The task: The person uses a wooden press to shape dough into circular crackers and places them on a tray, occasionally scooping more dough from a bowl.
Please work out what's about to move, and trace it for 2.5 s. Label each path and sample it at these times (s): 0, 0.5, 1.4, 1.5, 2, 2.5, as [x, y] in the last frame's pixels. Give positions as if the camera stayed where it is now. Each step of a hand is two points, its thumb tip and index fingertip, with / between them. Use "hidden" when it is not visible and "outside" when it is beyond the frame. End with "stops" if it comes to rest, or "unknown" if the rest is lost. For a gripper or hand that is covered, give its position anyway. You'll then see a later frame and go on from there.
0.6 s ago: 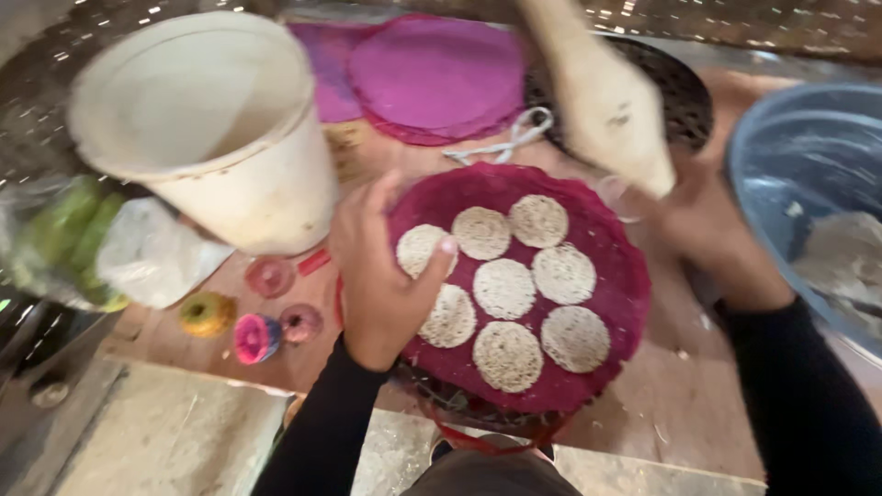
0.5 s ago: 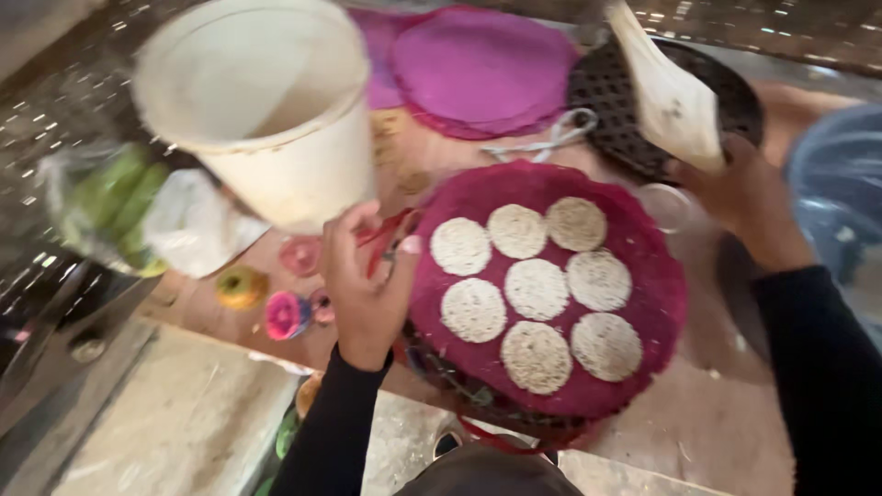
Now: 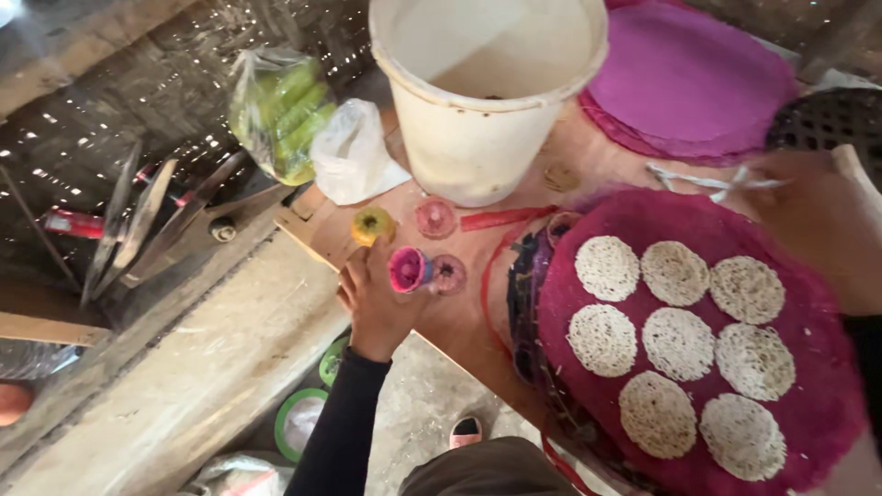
pink plastic mold: [407, 269] [411, 266] [534, 266] [570, 271] [764, 216] [878, 311]
blue plastic mold: [426, 270] hidden hidden hidden hidden [739, 233]
brownish translucent plastic mold: [446, 274] [442, 273] [569, 294] stops
left hand: [431, 288]/[382, 238] [437, 287]/[390, 248] [551, 299]/[527, 232] [581, 305]/[559, 238] [458, 239]/[456, 219] [474, 271]/[480, 259]
right hand: [721, 206]/[727, 200] [443, 289]/[448, 261] [596, 245]/[582, 223] [591, 267]/[579, 243] [778, 203]/[780, 199] outside

